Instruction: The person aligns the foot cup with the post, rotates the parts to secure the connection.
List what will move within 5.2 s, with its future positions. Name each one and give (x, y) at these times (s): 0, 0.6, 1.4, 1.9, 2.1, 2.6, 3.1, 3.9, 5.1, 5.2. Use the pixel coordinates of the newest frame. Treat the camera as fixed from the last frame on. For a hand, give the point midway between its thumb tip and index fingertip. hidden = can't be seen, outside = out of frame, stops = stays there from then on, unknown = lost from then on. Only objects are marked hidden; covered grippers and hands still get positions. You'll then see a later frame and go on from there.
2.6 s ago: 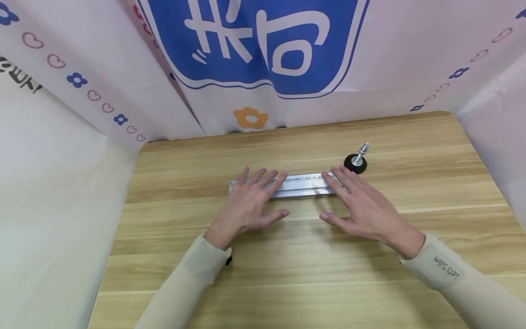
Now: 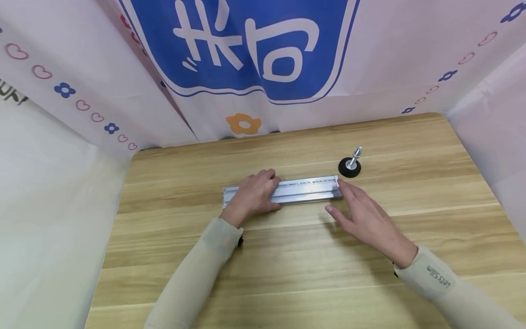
right hand: (325, 191) (328, 193) (329, 193) (333, 191) (336, 190) (334, 192) (330, 194) (331, 190) (334, 184) (334, 183)

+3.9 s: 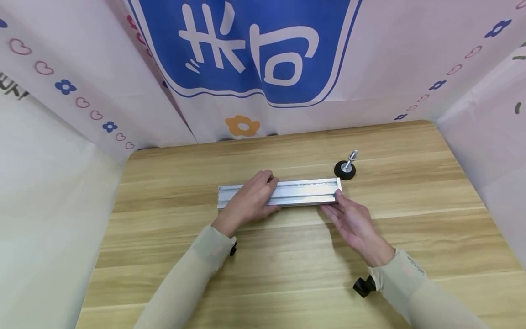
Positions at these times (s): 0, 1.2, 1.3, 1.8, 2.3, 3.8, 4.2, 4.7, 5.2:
silver aluminum extrusion post: (280, 194) (282, 191) (282, 190) (284, 188) (287, 185) (299, 177) (302, 174) (304, 171) (305, 169)
left hand: (272, 194) (272, 193) (272, 193) (273, 191) (272, 189) (280, 183) (276, 173) stops
right hand: (327, 191) (330, 185) (331, 184) (332, 179) (331, 173) (341, 153) (342, 147) (339, 141) (334, 135)

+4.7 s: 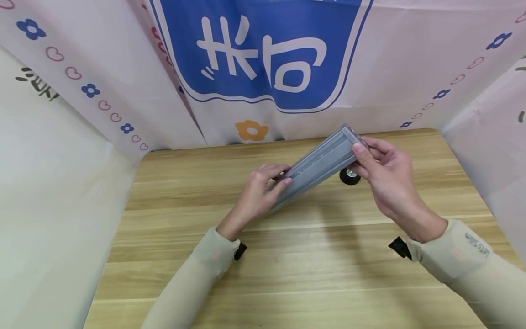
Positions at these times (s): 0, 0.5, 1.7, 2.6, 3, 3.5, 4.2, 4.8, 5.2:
left hand: (285, 175) (285, 175) (285, 174) (291, 180) (290, 182) (291, 185) (291, 186) (291, 187) (294, 183)
right hand: (345, 144) (340, 137) (326, 131) (315, 133) (310, 134) (310, 137) (310, 140) stops

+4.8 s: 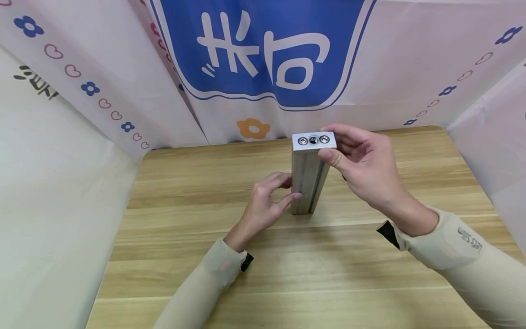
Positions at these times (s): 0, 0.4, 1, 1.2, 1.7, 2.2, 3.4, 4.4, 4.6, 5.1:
left hand: (293, 186) (296, 183) (290, 167) (292, 164) (296, 151) (296, 143) (298, 146) stops
right hand: (312, 142) (312, 143) (312, 142) (311, 143) (311, 143) (312, 143) (312, 142) (337, 144) (343, 145) (357, 146)

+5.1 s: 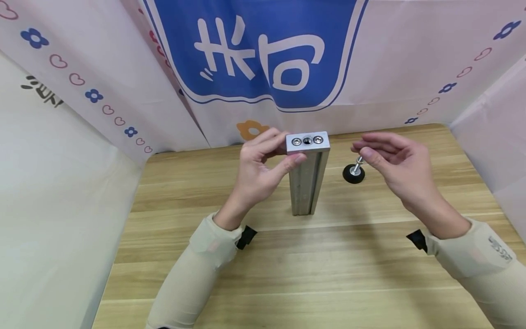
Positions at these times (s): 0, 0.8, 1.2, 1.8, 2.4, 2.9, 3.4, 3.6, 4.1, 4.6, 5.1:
right hand: (352, 145) (366, 151) (367, 156) (364, 162) (362, 165) (358, 169) (355, 169) (353, 171) (349, 173) (347, 174) (345, 175)

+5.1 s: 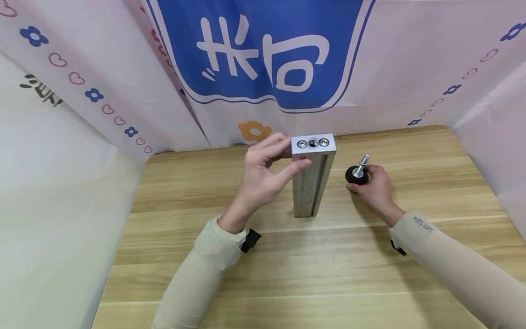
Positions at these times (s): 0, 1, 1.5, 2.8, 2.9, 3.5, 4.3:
black foot cup with threaded stem: (358, 172) (360, 171) (360, 171) (365, 160) (366, 159) (367, 157) (375, 153)
right hand: (348, 176) (347, 176) (347, 176) (349, 164) (349, 163) (352, 162) (357, 159)

